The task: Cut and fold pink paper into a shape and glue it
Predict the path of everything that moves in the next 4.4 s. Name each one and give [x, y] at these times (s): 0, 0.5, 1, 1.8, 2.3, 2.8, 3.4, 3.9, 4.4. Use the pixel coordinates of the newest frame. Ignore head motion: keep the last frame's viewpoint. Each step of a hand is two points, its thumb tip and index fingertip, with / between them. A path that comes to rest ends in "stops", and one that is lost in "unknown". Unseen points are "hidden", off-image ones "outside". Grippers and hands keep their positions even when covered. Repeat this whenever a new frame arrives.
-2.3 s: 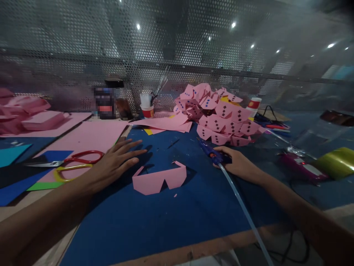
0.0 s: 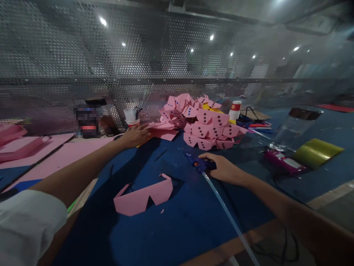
left hand: [148, 134]/[151, 133] [140, 135]/[140, 135] [76, 164]/[78, 164] [98, 143]/[97, 139] unknown

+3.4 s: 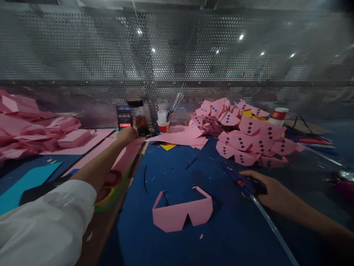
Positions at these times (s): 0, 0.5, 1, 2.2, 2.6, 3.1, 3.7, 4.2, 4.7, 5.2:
pink paper glasses: [184, 214] [184, 214] [184, 214] [184, 214] [184, 214] [184, 214] [186, 213] [182, 187] [172, 188] [173, 190]
blue hot glue gun: [242, 183] [243, 183] [243, 183] [240, 182] [239, 182] [239, 182] [245, 177] [239, 174] [226, 195] [224, 202]
left hand: [138, 136]/[136, 133] [138, 135]/[136, 132] [141, 134]/[137, 135] [145, 132]/[143, 135] [181, 165]/[175, 168] [186, 163]/[178, 164] [177, 209]/[177, 194] [177, 193]/[174, 189] [168, 186]/[164, 190] [169, 190]/[167, 190]
right hand: [245, 192]/[236, 177] [246, 192]/[236, 177] [246, 193]/[236, 177] [250, 194]/[235, 176] [249, 196]/[235, 178] [250, 195]/[236, 177] [247, 191]/[238, 177] [237, 201]/[223, 191] [223, 218]/[228, 212] [220, 225]/[243, 221]

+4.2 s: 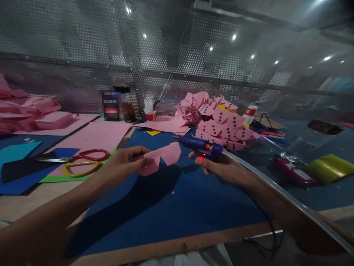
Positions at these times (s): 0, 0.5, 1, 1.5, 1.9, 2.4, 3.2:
pink paper glasses: [159, 157] [150, 158] [151, 159] [152, 160] [152, 161] [152, 161] [150, 158]
blue hot glue gun: [200, 146] [190, 161] [187, 164] [185, 164] [185, 165] [185, 164] [192, 156]
left hand: [154, 161]/[153, 161] [147, 156]/[145, 161] [147, 158]/[147, 162] [148, 159]/[147, 164] [148, 160]/[147, 166] [149, 159]/[147, 166] [147, 156]/[144, 163]
right hand: [195, 161]/[190, 159] [185, 174]/[191, 173] [181, 176]/[199, 176] [180, 176]/[198, 176] [180, 178]/[198, 177] [180, 177]/[198, 176] [186, 169]/[189, 173]

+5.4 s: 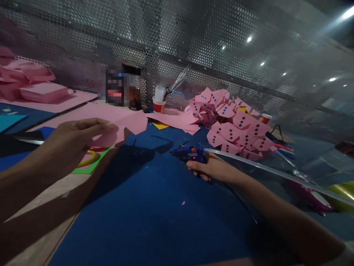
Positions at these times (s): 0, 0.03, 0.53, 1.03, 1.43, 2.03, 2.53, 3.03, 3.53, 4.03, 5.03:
pink paper glasses: [123, 125] [123, 125] [135, 144] [139, 151] [143, 157] [144, 158] [143, 157] [143, 157] [144, 158] [142, 155] [143, 155]
blue hot glue gun: [191, 154] [191, 154] [201, 153] [196, 165] [194, 168] [192, 170] [193, 169] [192, 169] [192, 169] [191, 171] [190, 172]
small dark paper diamond: hidden hidden [164, 146] [159, 151] [158, 152] [158, 154] [157, 153] [158, 153] [158, 153] [156, 149] [157, 150]
left hand: [118, 131]/[118, 128] [118, 131]/[118, 129] [134, 142]/[130, 147] unknown
right hand: [186, 163]/[190, 169] [187, 163]/[190, 169] [193, 172]/[192, 171] [189, 189]/[192, 184] [186, 190]/[191, 184] [183, 189]/[190, 184] [184, 190]/[191, 184] [184, 188]/[191, 184] [184, 190]/[191, 185] [183, 190]/[196, 186] [183, 190]/[204, 186]

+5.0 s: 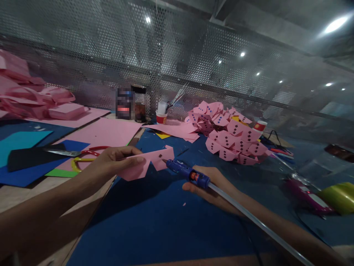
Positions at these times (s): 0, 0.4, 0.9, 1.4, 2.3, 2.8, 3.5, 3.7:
pink paper glasses: [149, 160] [149, 160] [148, 160] [148, 159] [148, 160] [148, 160] [147, 158] [144, 154]
blue hot glue gun: [189, 173] [189, 173] [188, 173] [189, 173] [189, 172] [189, 171] [191, 167] [194, 164]
small dark paper diamond: [160, 156] [160, 156] [160, 156] [160, 155] [160, 156] [160, 156] [158, 152] [156, 147]
left hand: [147, 161]/[143, 163] [147, 159]/[143, 163] [147, 160]/[143, 162] [148, 158]/[143, 162] [147, 159]/[143, 162] [148, 160]/[144, 163] [147, 156]/[142, 160] [144, 153]/[139, 157]
right hand: [182, 187]/[201, 186] [183, 187]/[201, 186] [183, 189]/[200, 186] [183, 186]/[201, 185] [183, 186]/[201, 185] [182, 185]/[200, 186] [186, 185]/[190, 186] [188, 178]/[190, 183]

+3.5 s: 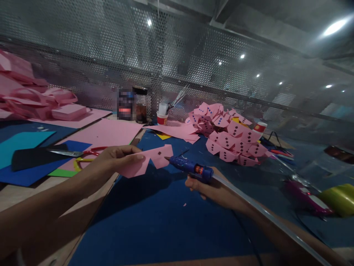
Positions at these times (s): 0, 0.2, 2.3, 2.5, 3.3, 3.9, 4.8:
pink paper glasses: [148, 158] [146, 155] [134, 137] [135, 140] [144, 152] [146, 156] [146, 156]
blue hot glue gun: [191, 168] [195, 165] [188, 156] [189, 156] [191, 158] [189, 159] [188, 159]
small dark paper diamond: [159, 153] [157, 148] [142, 133] [144, 135] [154, 146] [157, 150] [157, 151]
left hand: [148, 157]/[144, 161] [146, 153]/[141, 157] [132, 142]/[130, 141] unknown
right hand: [187, 185]/[190, 186] [189, 179]/[191, 183] [184, 163]/[190, 171] [185, 162]/[189, 168] [184, 170]/[187, 178] stops

